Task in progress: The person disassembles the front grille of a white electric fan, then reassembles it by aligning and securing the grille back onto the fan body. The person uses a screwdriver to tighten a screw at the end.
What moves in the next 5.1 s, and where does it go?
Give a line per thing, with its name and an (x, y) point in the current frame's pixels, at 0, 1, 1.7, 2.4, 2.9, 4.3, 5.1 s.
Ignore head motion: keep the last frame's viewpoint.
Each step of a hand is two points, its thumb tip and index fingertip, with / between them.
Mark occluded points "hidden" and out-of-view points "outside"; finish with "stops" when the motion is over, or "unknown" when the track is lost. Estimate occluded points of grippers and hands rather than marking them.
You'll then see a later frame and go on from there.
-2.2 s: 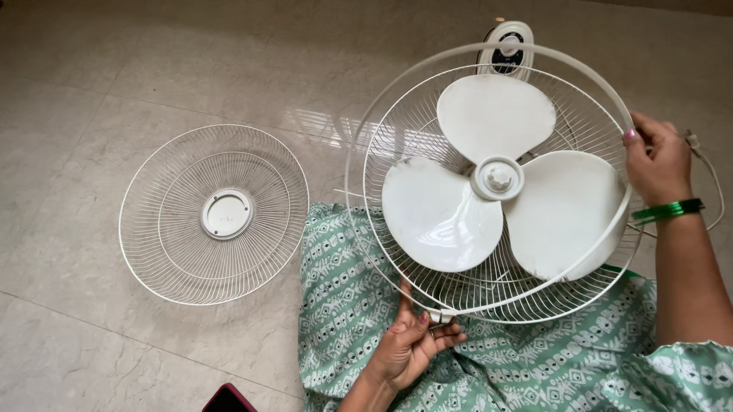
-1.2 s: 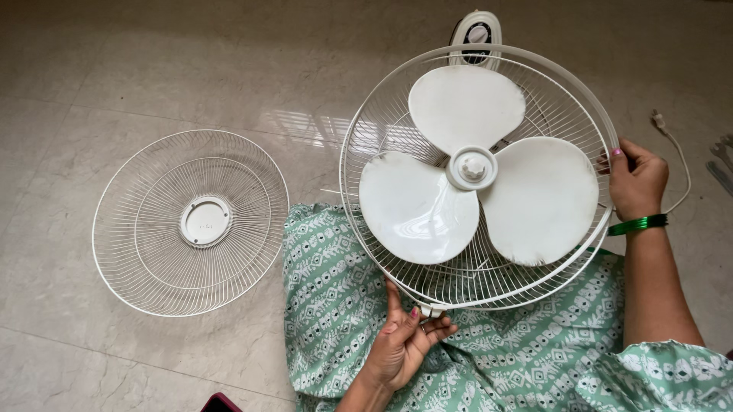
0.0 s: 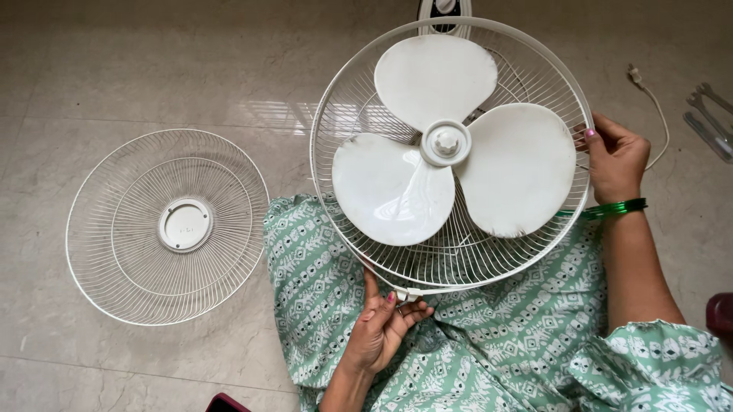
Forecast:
white plastic grille rim ring: (452, 154) (459, 157) (452, 152) (462, 165) (440, 172) (455, 169) (456, 157)
left hand: (394, 294)/(369, 258) (379, 293)/(371, 258) (374, 284)/(364, 251) (377, 285)/(368, 256) (372, 287)/(364, 254) (376, 289)/(366, 262) (372, 282)/(364, 251)
right hand: (586, 129)/(588, 112) (583, 119)/(586, 110) (573, 101)/(581, 89) (440, 26)/(437, 21) (335, 82)/(322, 82) (451, 27)/(450, 23) (518, 36)/(513, 37)

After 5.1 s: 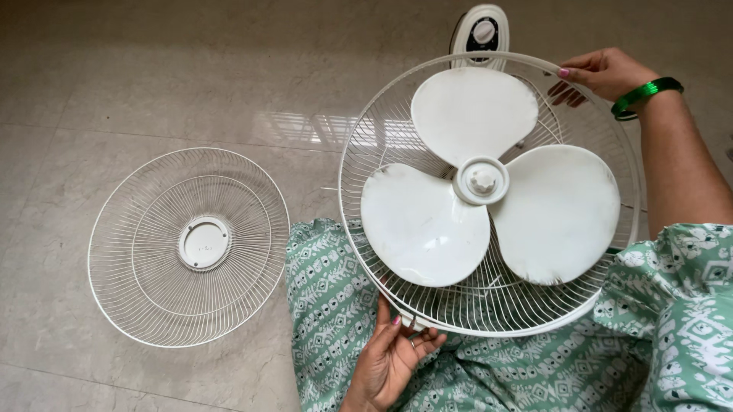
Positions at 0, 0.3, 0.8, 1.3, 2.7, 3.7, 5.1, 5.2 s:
white plastic grille rim ring: (490, 193) (492, 194) (487, 188) (493, 187) (514, 202) (512, 203) (485, 192) (481, 189)
white three-blade electric fan: (481, 181) (486, 184) (485, 180) (487, 181) (503, 183) (497, 182) (477, 183) (475, 182)
left hand: (399, 321)/(390, 285) (399, 318)/(391, 281) (402, 315)/(393, 277) (399, 316)/(392, 280) (414, 319)/(420, 304) (416, 322)/(411, 286) (393, 315)/(376, 270) (391, 313)/(375, 268)
right hand: (560, 73)/(553, 73) (577, 81)/(570, 77) (601, 107)/(594, 110) (617, 128)/(609, 121) (569, 313)/(565, 298) (559, 319)/(565, 299) (343, 179)/(329, 179) (341, 179)/(331, 182)

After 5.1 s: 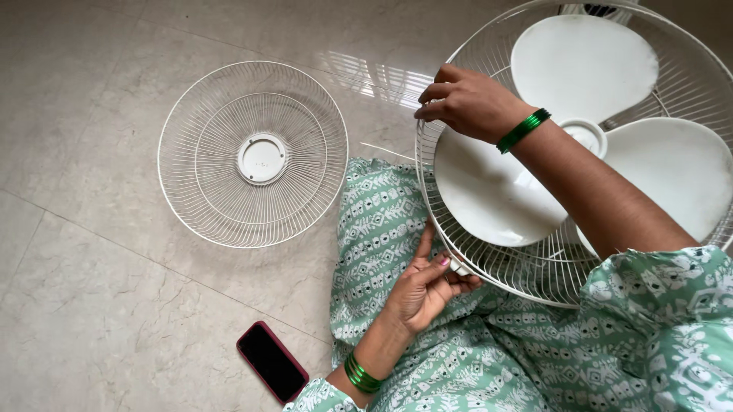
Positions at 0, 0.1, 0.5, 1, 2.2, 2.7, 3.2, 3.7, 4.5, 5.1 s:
right hand: (430, 115)/(415, 113) (426, 116)/(414, 117) (418, 117)/(413, 120) (417, 129)/(407, 124) (706, 203)/(692, 189) outside outside outside outside outside

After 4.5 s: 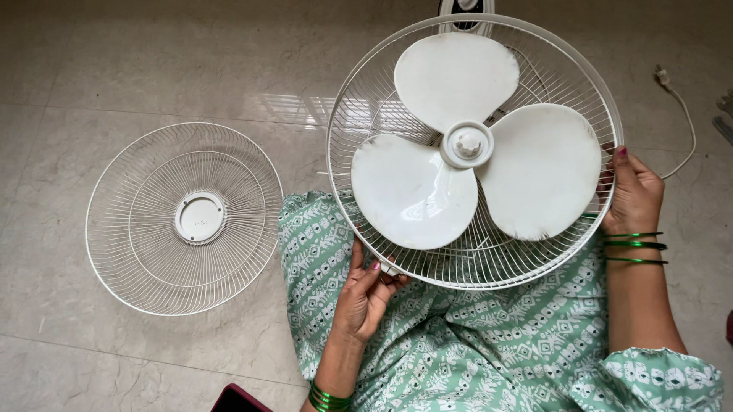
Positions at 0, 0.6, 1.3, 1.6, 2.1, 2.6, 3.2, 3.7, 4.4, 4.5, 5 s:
white plastic grille rim ring: (474, 151) (475, 149) (472, 145) (474, 147) (462, 140) (469, 146) (476, 150) stops
right hand: (620, 146)/(607, 147) (617, 133)/(617, 123) (613, 130)/(609, 129) (614, 118)/(606, 127) (616, 131)/(603, 142) (610, 157)/(609, 159) (625, 140)/(608, 156) (615, 143)/(608, 145) (605, 146)/(600, 148) (606, 149)/(602, 148) (617, 133)/(621, 123)

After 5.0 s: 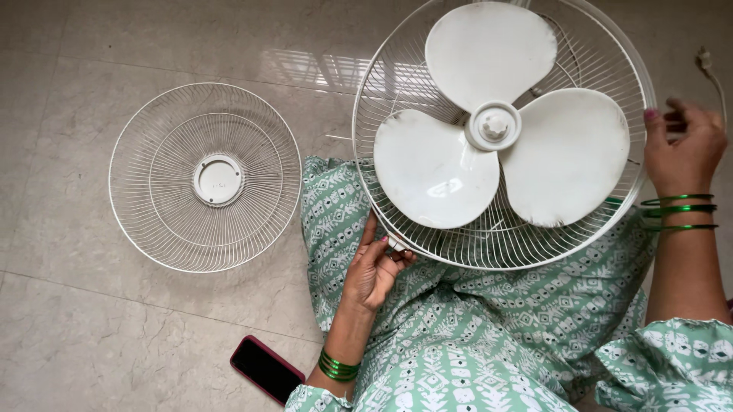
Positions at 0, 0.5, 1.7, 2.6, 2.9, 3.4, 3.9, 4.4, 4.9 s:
left hand: (386, 239)/(379, 207) (384, 242)/(378, 211) (381, 237)/(374, 207) (383, 238)/(377, 209) (381, 237)/(376, 207) (382, 232)/(377, 203) (380, 234)/(374, 201) (381, 235)/(384, 218) (390, 241)/(388, 224)
right hand: (656, 119)/(663, 108) (393, 47)/(376, 32) (375, 74)/(367, 71) (447, 18)/(427, 13) (520, 5)/outside (626, 63)/(623, 62) (636, 161)/(634, 154) (594, 231)/(593, 220) (589, 237)/(585, 232)

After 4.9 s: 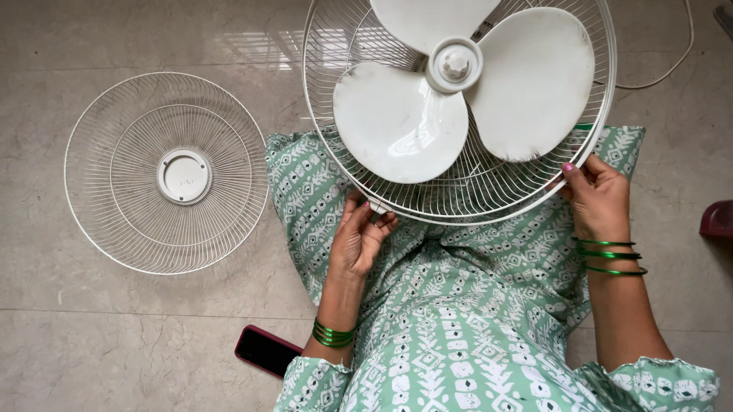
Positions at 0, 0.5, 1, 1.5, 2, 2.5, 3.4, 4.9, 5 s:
white three-blade electric fan: (455, 64) (458, 68) (456, 74) (456, 69) (448, 68) (448, 67) (441, 72) (449, 71) (449, 71)
left hand: (367, 203)/(363, 187) (363, 202)/(358, 183) (361, 203)/(353, 181) (359, 199)/(345, 172) (356, 196)/(340, 169) (356, 195)/(342, 168) (350, 196)/(339, 173) (350, 192)/(338, 164) (349, 193)/(338, 165)
right hand: (565, 161)/(560, 157) (566, 161)/(563, 156) (563, 165)/(564, 162) (598, 121)/(599, 109) (605, 33)/(607, 25) outside outside outside outside

